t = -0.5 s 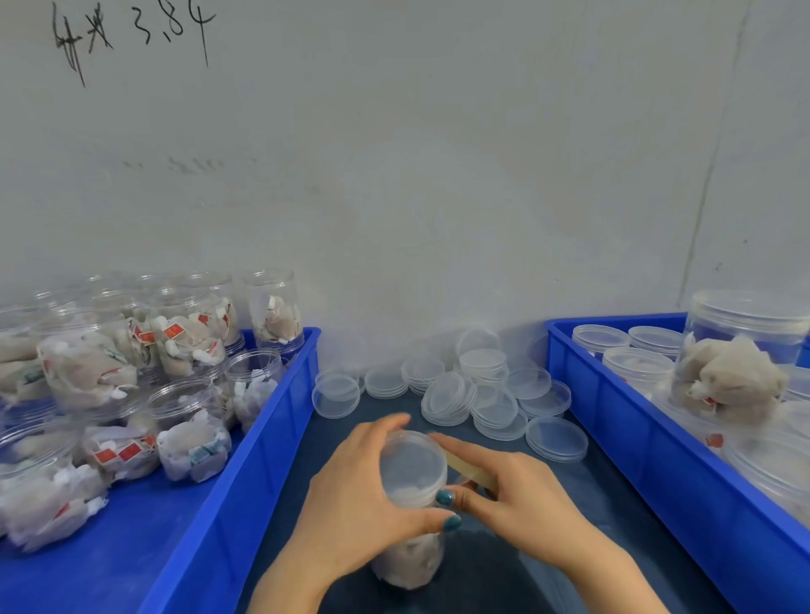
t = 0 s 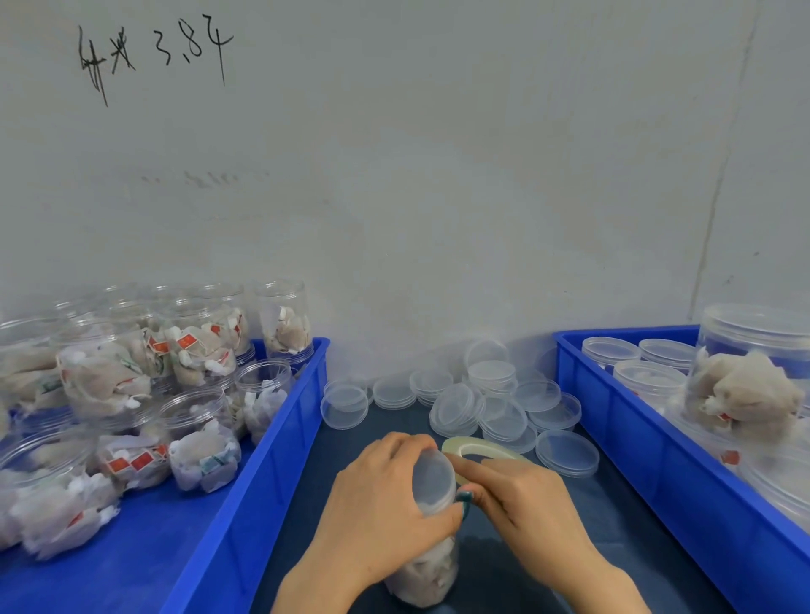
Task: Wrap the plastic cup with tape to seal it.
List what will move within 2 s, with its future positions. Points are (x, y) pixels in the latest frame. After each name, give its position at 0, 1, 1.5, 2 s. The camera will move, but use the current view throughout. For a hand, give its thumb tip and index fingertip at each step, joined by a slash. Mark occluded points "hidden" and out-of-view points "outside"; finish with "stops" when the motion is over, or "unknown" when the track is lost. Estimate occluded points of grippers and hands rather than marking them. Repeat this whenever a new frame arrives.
clear lidded plastic cup of tea bags: (423, 527) (411, 534) (412, 533) (504, 465)
yellowish tape roll: (485, 457) (475, 481) (481, 510) hidden
left hand: (471, 506)/(441, 432) (453, 509)/(434, 457) (459, 502)/(431, 437) (444, 505)/(447, 476)
right hand: (460, 481)/(431, 452) (445, 491)/(448, 493) (428, 569)/(405, 479) (471, 484)/(517, 409)

